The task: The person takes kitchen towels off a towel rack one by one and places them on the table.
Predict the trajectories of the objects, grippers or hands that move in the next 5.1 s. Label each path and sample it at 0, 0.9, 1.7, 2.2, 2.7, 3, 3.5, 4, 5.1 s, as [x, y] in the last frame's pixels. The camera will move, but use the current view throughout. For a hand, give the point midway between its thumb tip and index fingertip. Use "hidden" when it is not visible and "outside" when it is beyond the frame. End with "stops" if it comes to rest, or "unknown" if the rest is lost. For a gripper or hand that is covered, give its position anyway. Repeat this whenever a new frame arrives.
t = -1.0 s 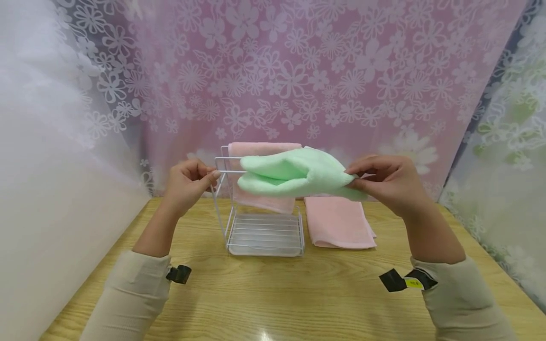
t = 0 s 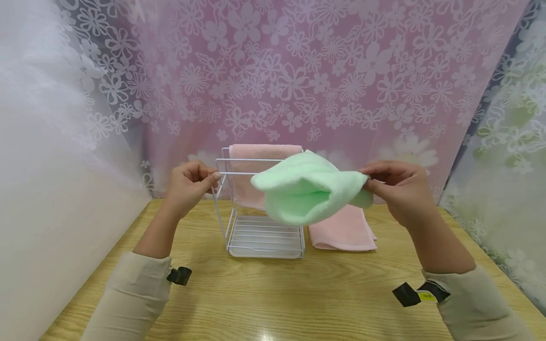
light green towel: [309, 188] [338, 193] [353, 197] [374, 222] [381, 238] [392, 242] [407, 251] [419, 249] [419, 242]
right hand: [366, 178] [393, 167] [406, 171] [388, 191] [397, 206] [407, 212] [424, 221] [435, 216] [429, 208]

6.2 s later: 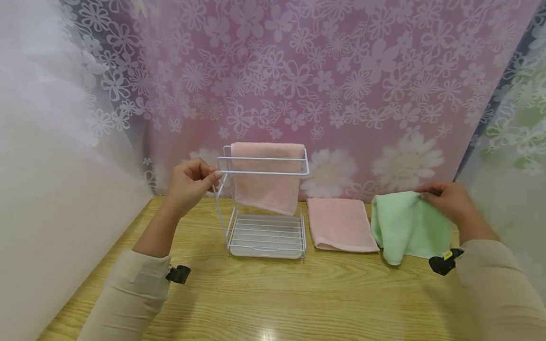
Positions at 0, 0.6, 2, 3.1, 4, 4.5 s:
light green towel: [411, 225] [393, 233] stops
right hand: [421, 192] [417, 198] [400, 200] [381, 199] [361, 190] [348, 183]

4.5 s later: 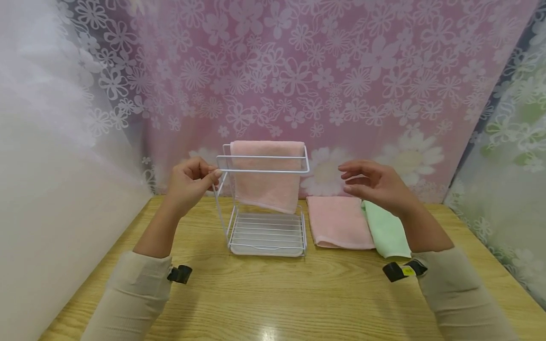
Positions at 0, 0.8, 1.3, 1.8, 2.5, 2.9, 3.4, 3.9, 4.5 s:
right hand: [349, 181] [330, 168] [319, 160] [315, 155] [302, 147] [295, 143] [285, 142] [276, 143] [274, 146]

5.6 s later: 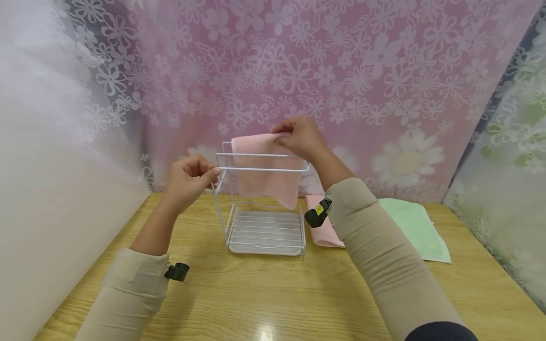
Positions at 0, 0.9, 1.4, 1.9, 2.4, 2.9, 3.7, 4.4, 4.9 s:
pink towel with a tag: [267, 169] [269, 157] [269, 157] [270, 156] [271, 153] [272, 152] [272, 153] [277, 155] [281, 157]
right hand: [280, 138] [285, 130] [287, 132] [289, 137] [291, 139] [292, 141] [296, 146] [303, 155] [311, 161]

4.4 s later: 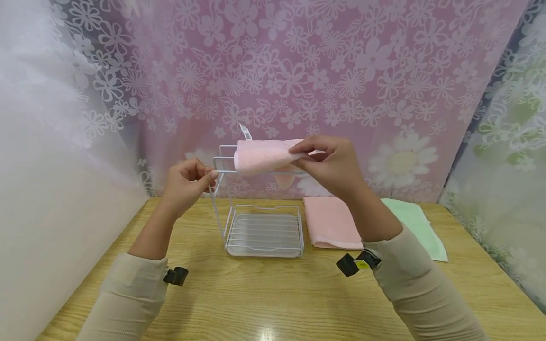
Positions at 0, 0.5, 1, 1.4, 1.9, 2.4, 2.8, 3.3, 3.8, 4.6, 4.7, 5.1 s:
pink towel with a tag: [272, 157] [277, 160] [281, 162] [286, 167] [290, 169] [297, 171] [305, 174] [316, 178] [326, 183] [355, 187] [363, 188] [380, 223]
right hand: [299, 157] [306, 163] [313, 169] [320, 173] [329, 179] [341, 185] [350, 186] [368, 184] [382, 187] [422, 186] [428, 184] [414, 191]

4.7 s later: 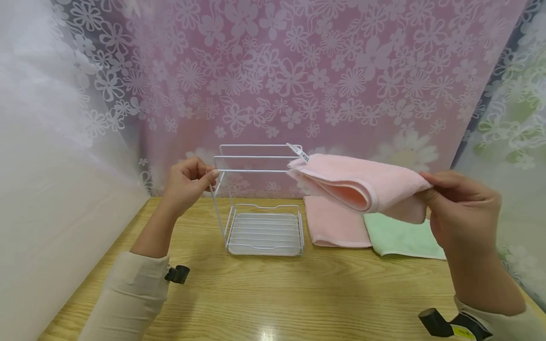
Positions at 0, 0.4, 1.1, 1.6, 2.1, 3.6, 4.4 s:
pink towel with a tag: [363, 187] [380, 221] [365, 247] [354, 257] [338, 263] [359, 282] [352, 282]
right hand: [427, 182] [414, 189] [379, 215] [368, 225] [352, 232] [395, 265] [392, 286]

